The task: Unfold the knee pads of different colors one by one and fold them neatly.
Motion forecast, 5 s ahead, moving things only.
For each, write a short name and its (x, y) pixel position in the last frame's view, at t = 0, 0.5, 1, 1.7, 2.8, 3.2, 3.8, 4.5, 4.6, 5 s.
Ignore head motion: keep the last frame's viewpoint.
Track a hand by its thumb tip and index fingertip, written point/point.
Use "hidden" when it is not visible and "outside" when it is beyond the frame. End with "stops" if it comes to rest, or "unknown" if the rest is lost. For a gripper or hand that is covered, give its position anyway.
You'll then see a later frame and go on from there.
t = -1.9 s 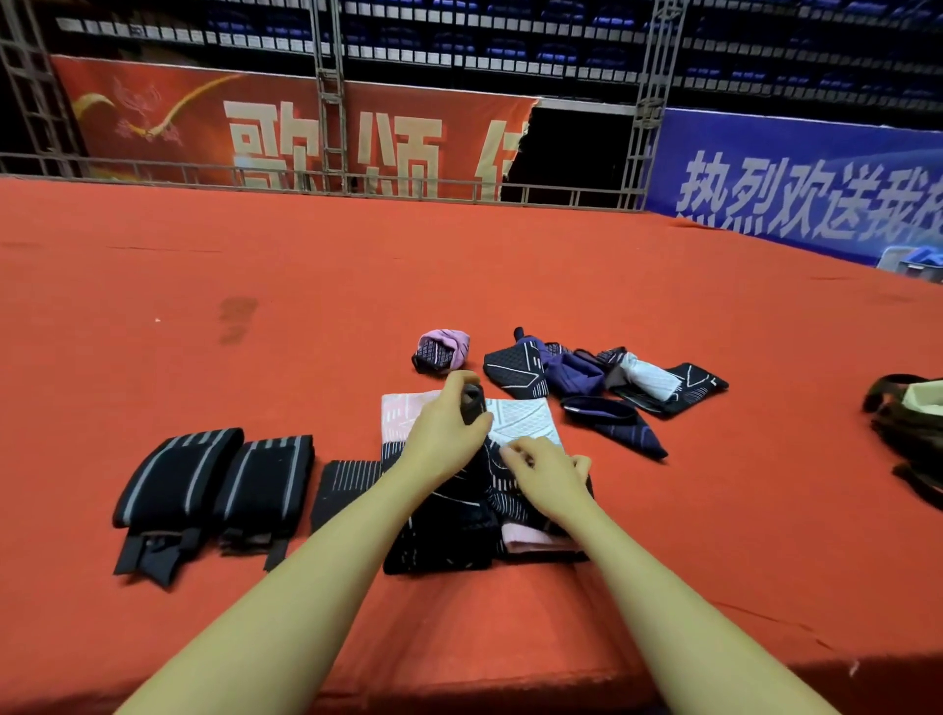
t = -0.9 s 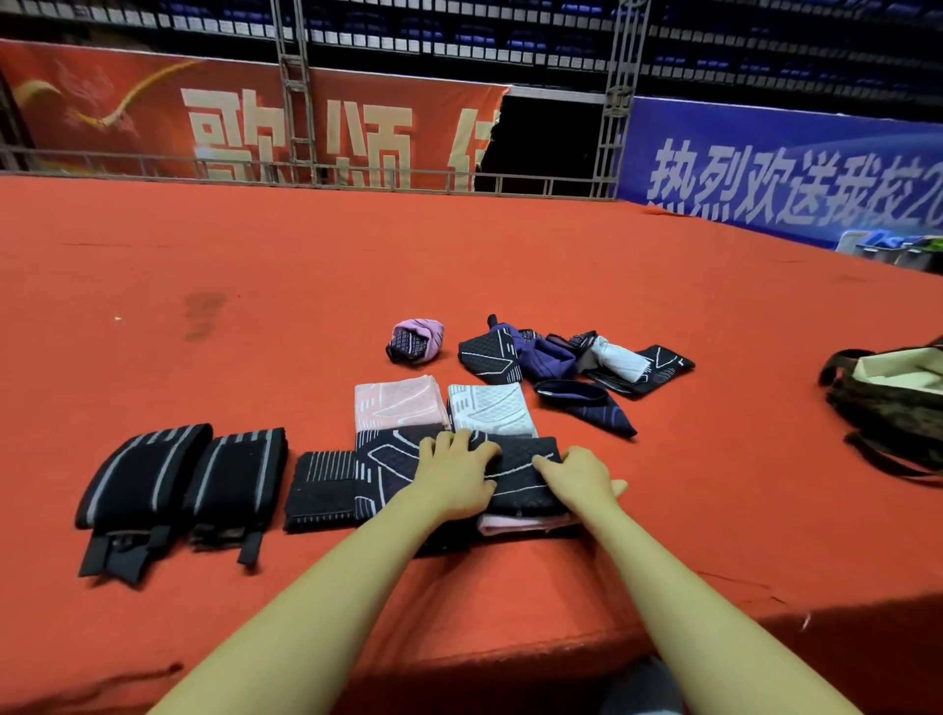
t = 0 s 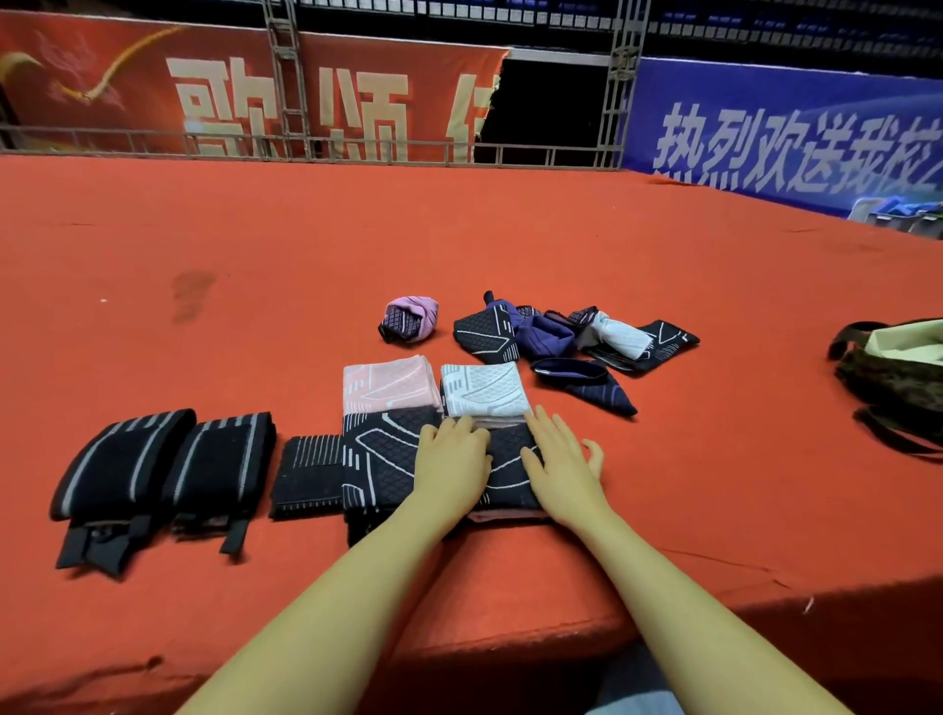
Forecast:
navy and purple knee pad: (584, 383) (584, 383) (559, 370) (556, 358) (474, 419) (450, 432) (479, 421) (518, 456) (517, 458) (513, 435)
left hand: (489, 445)/(485, 437) (503, 403)/(497, 401) (533, 366)/(538, 359) (538, 321)/(532, 308) (427, 353)/(433, 319) (425, 371)/(416, 351) (440, 397)/(451, 400) (496, 434)/(474, 421) (498, 439)/(483, 416) (487, 421)/(487, 396)
right hand: (529, 449)/(528, 411) (545, 407)/(542, 397) (581, 384)/(584, 345) (563, 315)/(559, 305) (477, 361)/(491, 342) (481, 432)/(486, 447) (518, 407)/(502, 407) (546, 448)/(561, 435) (543, 450)/(558, 434) (538, 403)/(542, 394)

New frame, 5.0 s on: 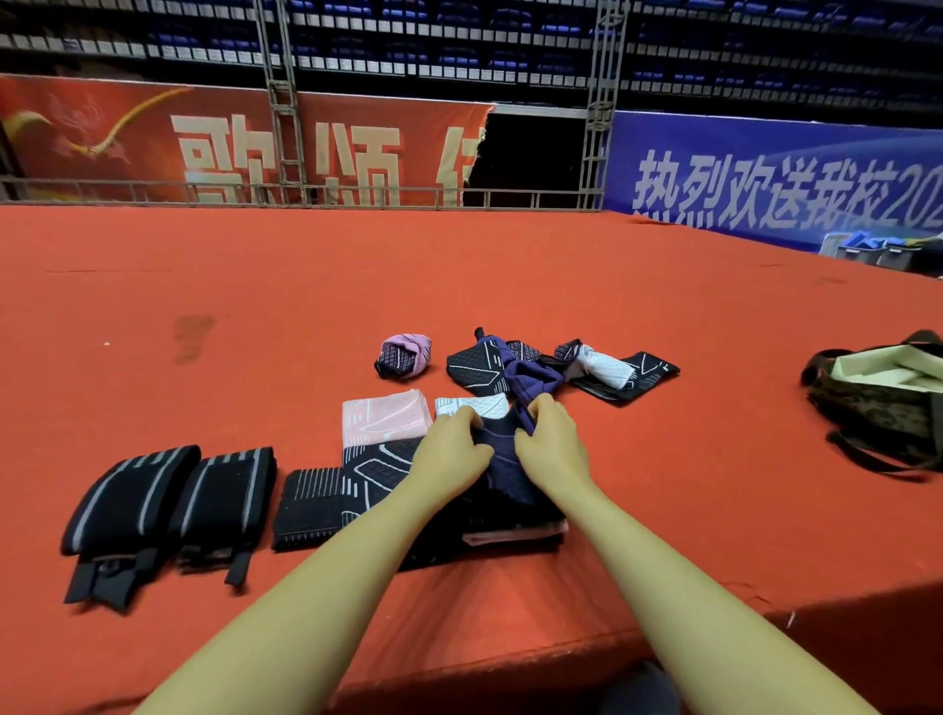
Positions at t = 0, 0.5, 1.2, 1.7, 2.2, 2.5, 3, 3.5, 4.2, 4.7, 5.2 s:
navy and purple knee pad: (504, 461) (505, 472) (497, 491) stops
black patterned knee pad with pink lining: (402, 355) (402, 355) (402, 355) (402, 355) (402, 355) (411, 348) (412, 359) (428, 351) (433, 337) (451, 336) (435, 340)
left hand: (479, 447)/(478, 424) (472, 470)/(474, 447) (475, 492)/(473, 451) (452, 421)/(455, 413) (398, 363)/(401, 359) (399, 355)/(394, 341) (402, 362)/(391, 349) (401, 344)/(413, 336) (407, 321)/(418, 309) (447, 340)/(444, 320) (407, 330)/(407, 323)
right hand: (525, 429)/(529, 420) (535, 425)/(539, 435) (498, 472)/(520, 433) (494, 423)/(500, 412) (447, 353)/(439, 350) (429, 344)/(430, 329) (419, 351)/(417, 344) (421, 342)/(423, 324) (445, 338)/(438, 326) (465, 329)/(466, 320) (441, 351)/(442, 322)

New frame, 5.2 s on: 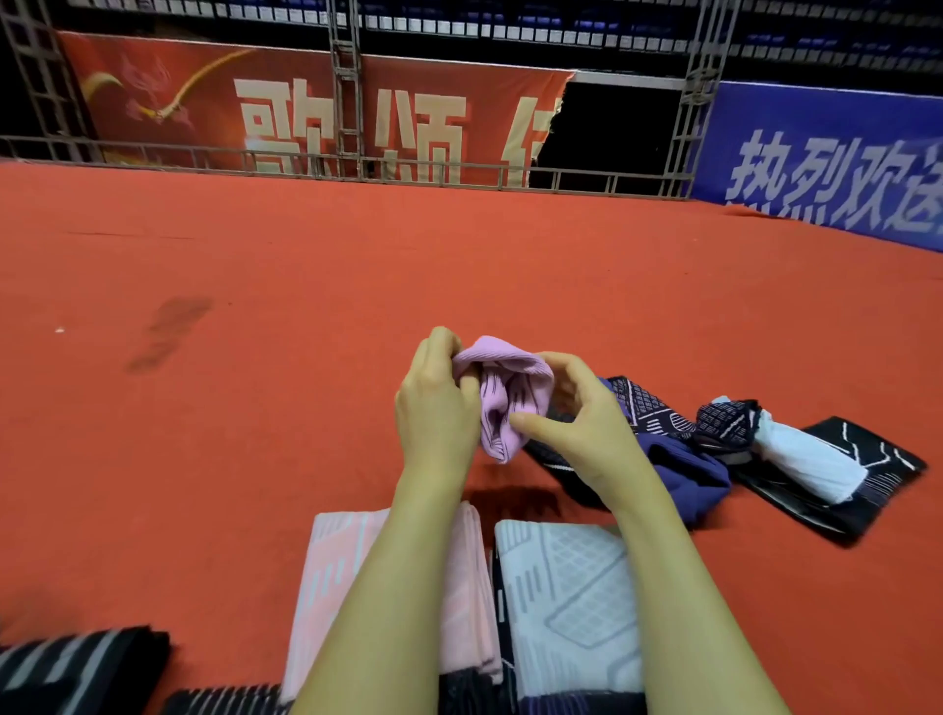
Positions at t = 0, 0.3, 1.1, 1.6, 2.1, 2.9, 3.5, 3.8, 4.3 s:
black patterned knee pad with pink lining: (504, 392) (511, 392) (507, 388) (541, 411) (527, 386) (509, 500) (526, 542) (446, 495) (323, 544)
left hand: (453, 374)/(456, 362) (447, 380)/(446, 364) (471, 401)/(484, 354) (532, 422)/(520, 396) (495, 366)/(488, 371) (373, 444)/(377, 398) (572, 713)/(518, 596) (442, 523)/(388, 518) (219, 548)/(208, 447)
right hand: (515, 422)/(522, 366) (545, 411)/(551, 395) (522, 411)/(537, 367) (575, 408)/(563, 374) (551, 382)/(528, 351) (635, 461)/(672, 463) (612, 415)/(666, 455) (539, 408)/(494, 387) (471, 563)/(437, 525)

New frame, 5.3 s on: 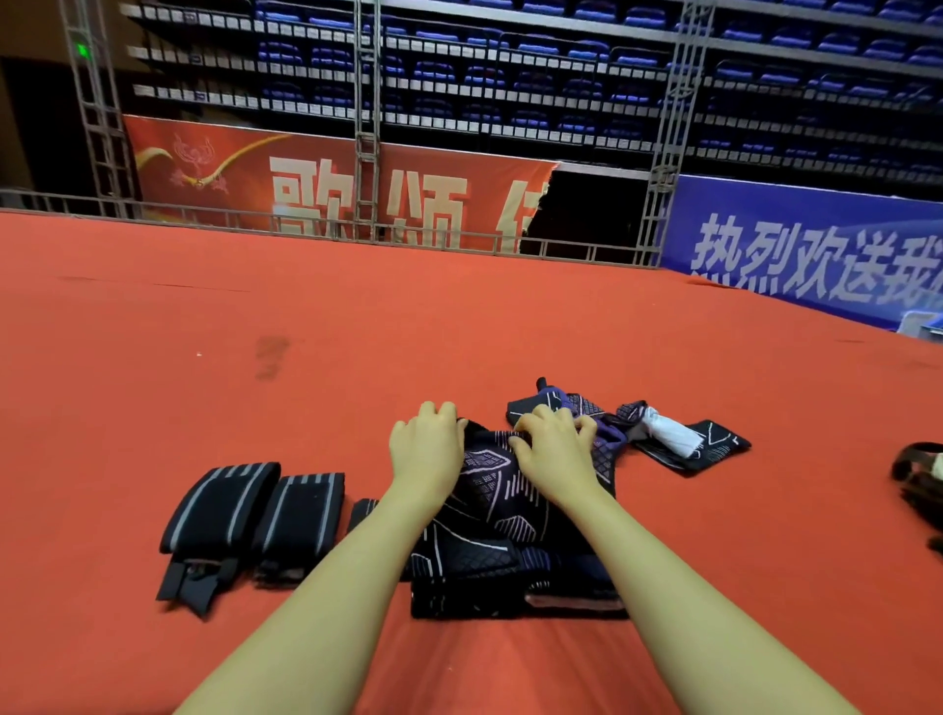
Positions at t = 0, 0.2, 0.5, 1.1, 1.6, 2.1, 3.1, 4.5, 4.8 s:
black patterned knee pad with pink lining: (494, 479) (492, 485) (490, 485) (493, 459) (477, 488) (508, 489) (538, 495) (537, 472) (543, 473)
left hand: (461, 411)/(445, 414) (460, 417)/(449, 414) (451, 415)/(439, 431) (478, 399)/(461, 413) (433, 436)/(429, 404) (487, 449)/(491, 410) (527, 494)/(517, 462) (521, 468)/(515, 440) (522, 467)/(511, 448)
right hand: (513, 429)/(517, 428) (505, 442)/(495, 432) (507, 438)/(508, 444) (531, 403)/(533, 415) (509, 443)/(502, 429) (515, 416)/(499, 452) (558, 481)/(581, 485) (549, 471)/(543, 439) (543, 464)/(542, 445)

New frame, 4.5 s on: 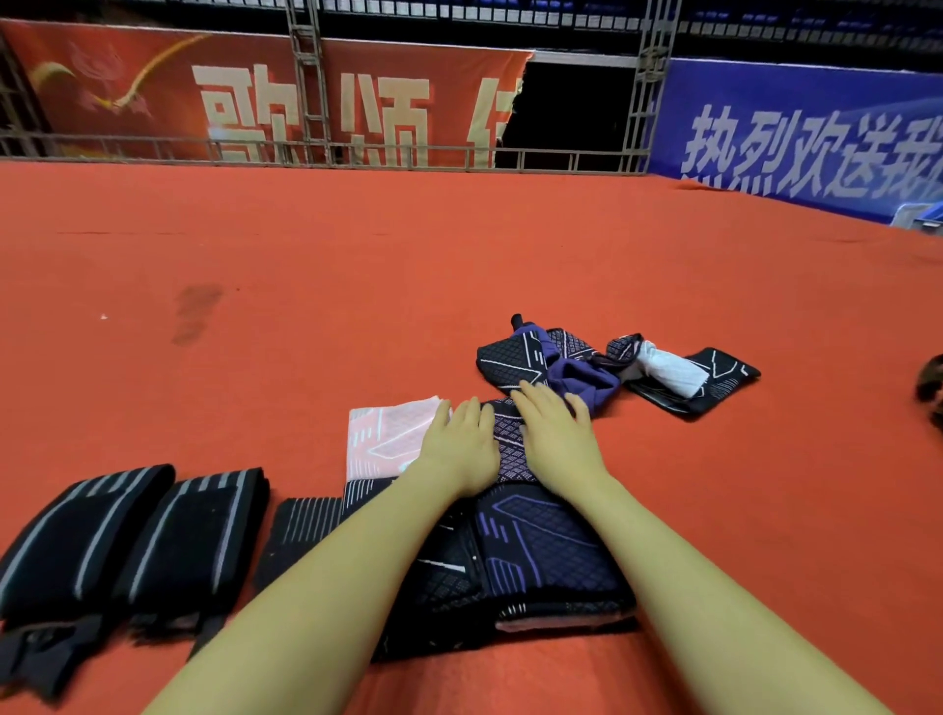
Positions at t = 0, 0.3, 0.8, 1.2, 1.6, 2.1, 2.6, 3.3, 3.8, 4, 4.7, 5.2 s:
navy knee pad with purple lining and white tag: (584, 383) (584, 383) (584, 383) (579, 384) (577, 342) (528, 343) (451, 493) (436, 505) (436, 459) (416, 451) (426, 488) (430, 472)
left hand: (492, 434)/(483, 397) (493, 433)/(480, 408) (527, 362)/(524, 368) (561, 377)/(558, 363) (555, 350)/(557, 329) (501, 342)/(495, 277) (436, 425)/(437, 405) (419, 454)/(414, 426) (386, 409)/(393, 387) (379, 395)/(382, 383) (441, 490)/(429, 431) (386, 450)/(387, 417)
right hand: (527, 433)/(518, 394) (519, 426)/(518, 400) (569, 369)/(559, 359) (584, 372)/(575, 361) (586, 341)/(573, 324) (539, 335)/(527, 307) (474, 433)/(481, 423) (471, 484)/(488, 464) (494, 425)/(499, 418) (440, 455)/(462, 402) (458, 473)/(474, 469) (490, 441)/(496, 442)

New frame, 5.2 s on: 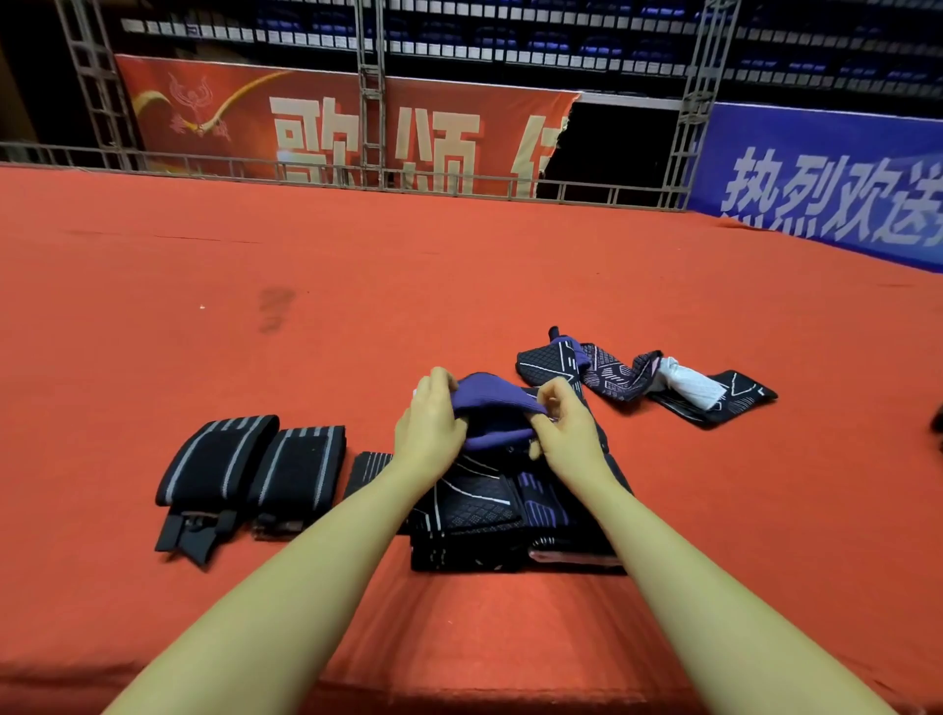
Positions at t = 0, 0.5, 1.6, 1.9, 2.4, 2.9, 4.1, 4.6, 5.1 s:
navy knee pad with purple lining and white tag: (495, 413) (500, 439) (509, 424) (511, 415) (500, 407) (512, 403) (486, 399) (487, 392) (507, 445)
left hand: (449, 414)/(452, 388) (487, 447)/(480, 410) (458, 394)/(459, 394) (461, 386)/(458, 382) (525, 430)/(490, 400) (449, 397)/(454, 390) (424, 402)/(446, 374) (422, 400)/(428, 397) (429, 430)/(423, 410)
right hand: (532, 414)/(537, 412) (508, 449)/(519, 426) (552, 418)/(567, 421) (542, 407)/(557, 404) (519, 422)/(545, 416) (562, 400)/(569, 400) (521, 425)/(541, 390) (545, 381)/(535, 372) (582, 406)/(582, 405)

